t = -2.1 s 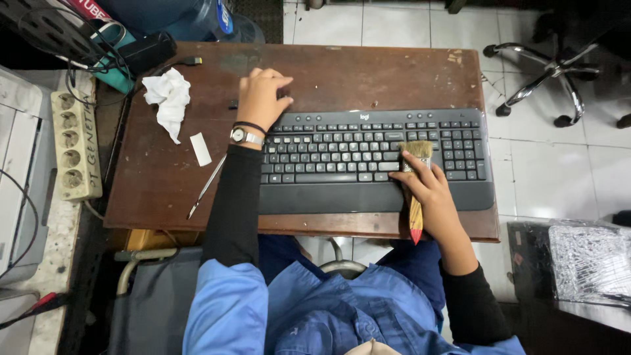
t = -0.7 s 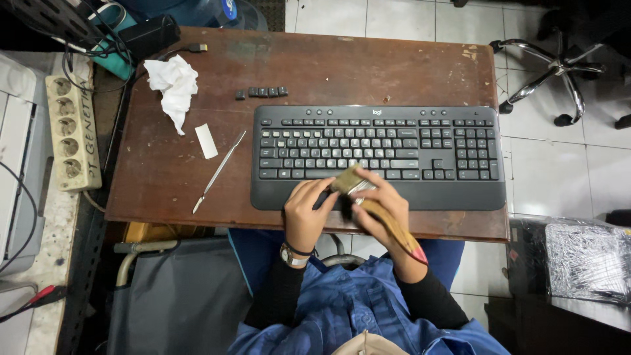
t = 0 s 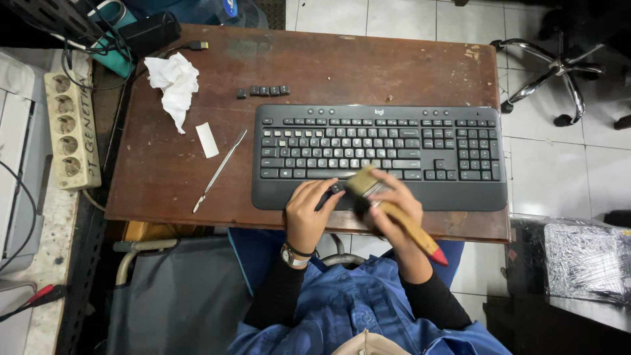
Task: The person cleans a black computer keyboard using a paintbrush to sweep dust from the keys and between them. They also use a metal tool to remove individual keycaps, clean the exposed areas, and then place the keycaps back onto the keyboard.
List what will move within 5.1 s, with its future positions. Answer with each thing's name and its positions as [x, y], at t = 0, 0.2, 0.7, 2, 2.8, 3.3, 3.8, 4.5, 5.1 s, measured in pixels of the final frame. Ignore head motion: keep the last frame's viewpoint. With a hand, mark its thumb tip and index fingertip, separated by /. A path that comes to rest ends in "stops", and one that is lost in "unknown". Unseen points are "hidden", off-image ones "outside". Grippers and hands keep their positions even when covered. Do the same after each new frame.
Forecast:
wooden paintbrush with red tip: [394, 213] [388, 214] [378, 219] [382, 218] [381, 216] [377, 221] [387, 219] [386, 218] [380, 219]
right hand: [369, 207]/[369, 198] [364, 205]/[364, 195] [351, 212]/[351, 203] [360, 212]/[360, 202] [361, 205]/[360, 198] [354, 212]/[354, 203] [365, 208]/[366, 200] [364, 203]/[365, 195] [355, 215]/[356, 206]

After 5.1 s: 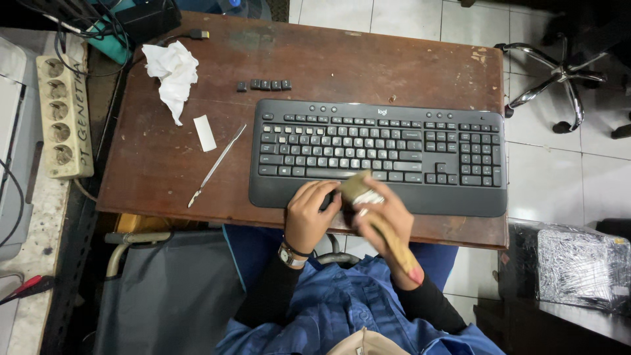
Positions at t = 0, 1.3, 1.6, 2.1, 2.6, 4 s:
wooden paintbrush with red tip: [381, 223] [439, 158] stops
small black keycap: [337, 190] [318, 155] [315, 144] [321, 113] [319, 119] [315, 124]
left hand: [337, 192]/[341, 185] [317, 160]/[315, 150] [311, 146]/[313, 138] [317, 116]/[318, 113] [314, 128]/[316, 121] [312, 134]/[311, 125]
right hand: [355, 217]/[356, 208] [331, 169]/[321, 151] [318, 154]/[311, 135] [328, 124]/[319, 110] [325, 121]/[318, 115] [324, 127]/[320, 120]

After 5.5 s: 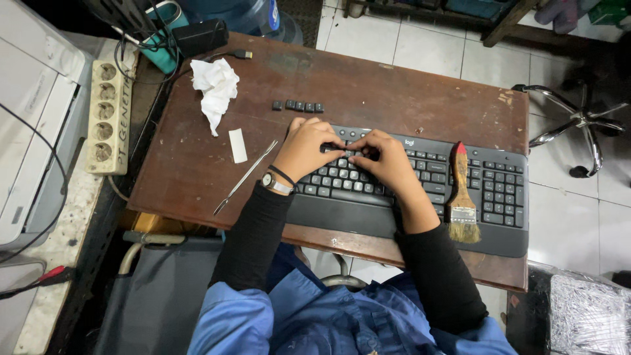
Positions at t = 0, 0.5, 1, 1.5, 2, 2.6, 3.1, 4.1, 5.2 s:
wooden paintbrush with red tip: [461, 193] [461, 193] [461, 193] [461, 193] [458, 191] [481, 205] [398, 222] [407, 223] [398, 230]
small black keycap: [318, 107] [318, 107] [318, 107] [318, 107] [325, 100] [360, 203] [353, 206] [330, 201] [346, 207]
left hand: [342, 155]/[342, 148] [342, 156]/[342, 150] [342, 157]/[341, 150] [320, 112]/[321, 96] [328, 108]/[330, 94] [368, 207]/[363, 190] [359, 210]/[357, 197] [336, 207]/[333, 187] [348, 212]/[348, 205]
right hand: [352, 162]/[352, 148] [351, 158]/[350, 149] [352, 159]/[350, 156] [350, 156]/[350, 158] [445, 194]/[466, 182] [488, 197]/[474, 196] [389, 225]/[384, 218] [403, 226]/[399, 220] [390, 235]/[387, 227]

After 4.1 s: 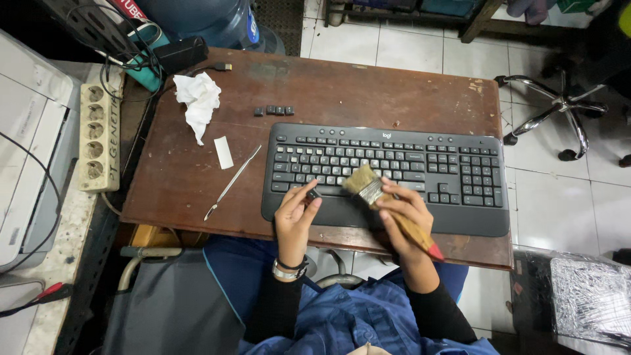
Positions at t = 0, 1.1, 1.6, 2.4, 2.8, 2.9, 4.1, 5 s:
wooden paintbrush with red tip: [390, 210] [382, 218] [370, 229] [375, 223] [368, 226] [369, 226] [403, 190] [403, 190]
small black keycap: [313, 194] [328, 198] [327, 197] [324, 194] [320, 196] [320, 197] [320, 132] [316, 138]
left hand: [319, 199]/[315, 181] [330, 203]/[330, 196] [331, 203]/[327, 194] [324, 196]/[327, 188] [317, 200]/[320, 195] [313, 200]/[319, 196] [318, 137]/[321, 123] [314, 145]/[319, 133]
right hand: [381, 210]/[377, 205] [370, 219]/[366, 212] [355, 233]/[353, 227] [363, 222]/[358, 217] [357, 228]/[351, 223] [359, 229]/[352, 224] [391, 164]/[379, 155] [323, 147]/[323, 134]

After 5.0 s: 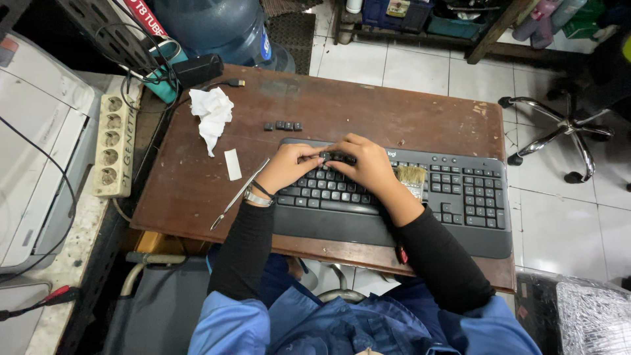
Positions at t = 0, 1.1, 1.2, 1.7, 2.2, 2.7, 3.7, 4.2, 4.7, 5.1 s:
wooden paintbrush with red tip: [407, 205] [407, 205] [407, 205] [407, 205] [407, 205] [407, 205] [407, 205] [394, 181] [388, 157] [403, 153]
small black keycap: [324, 156] [327, 163] [328, 162] [327, 163] [327, 162] [338, 168] stops
small black keycap: [298, 126] [298, 126] [298, 126] [298, 126] [298, 126] [298, 126] [310, 114] [318, 119] stops
left hand: [321, 162]/[327, 150] [318, 168]/[323, 161] [319, 169]/[323, 161] [320, 170]/[323, 163] [322, 170]/[322, 168] [293, 131]/[292, 118] [314, 121]/[314, 109] [322, 127]/[321, 111] [322, 123]/[323, 108] [322, 122]/[316, 95]
right hand: [330, 164]/[331, 152] [332, 168]/[334, 160] [333, 168]/[335, 163] [332, 169]/[334, 163] [330, 171]/[333, 169] [337, 151]/[338, 150] [416, 174]/[421, 176] [391, 168]/[407, 147] [382, 128]/[373, 122] [391, 148]/[384, 104]

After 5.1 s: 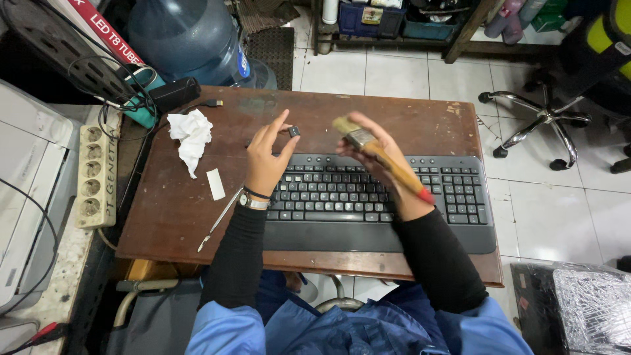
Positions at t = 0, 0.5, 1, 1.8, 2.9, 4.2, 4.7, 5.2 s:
wooden paintbrush with red tip: [382, 158] [355, 163] [354, 174] [347, 172] [348, 168] [365, 158] [376, 178] [375, 174]
small black keycap: [294, 131] [310, 145] [305, 142] [297, 138] [302, 143] [286, 132] [285, 162] [289, 173]
left hand: [296, 136]/[287, 111] [313, 149]/[306, 121] [311, 150]/[312, 127] [300, 141]/[303, 123] [300, 151]/[305, 122] [283, 134]/[283, 122] [286, 163]/[287, 159] [290, 176]/[291, 165]
right hand: [365, 157]/[355, 113] [324, 155]/[329, 133] [319, 170]/[320, 143] [323, 160]/[329, 134] [326, 161]/[314, 167] [350, 147]/[363, 134] [361, 168]/[357, 154] [361, 164]/[358, 151]

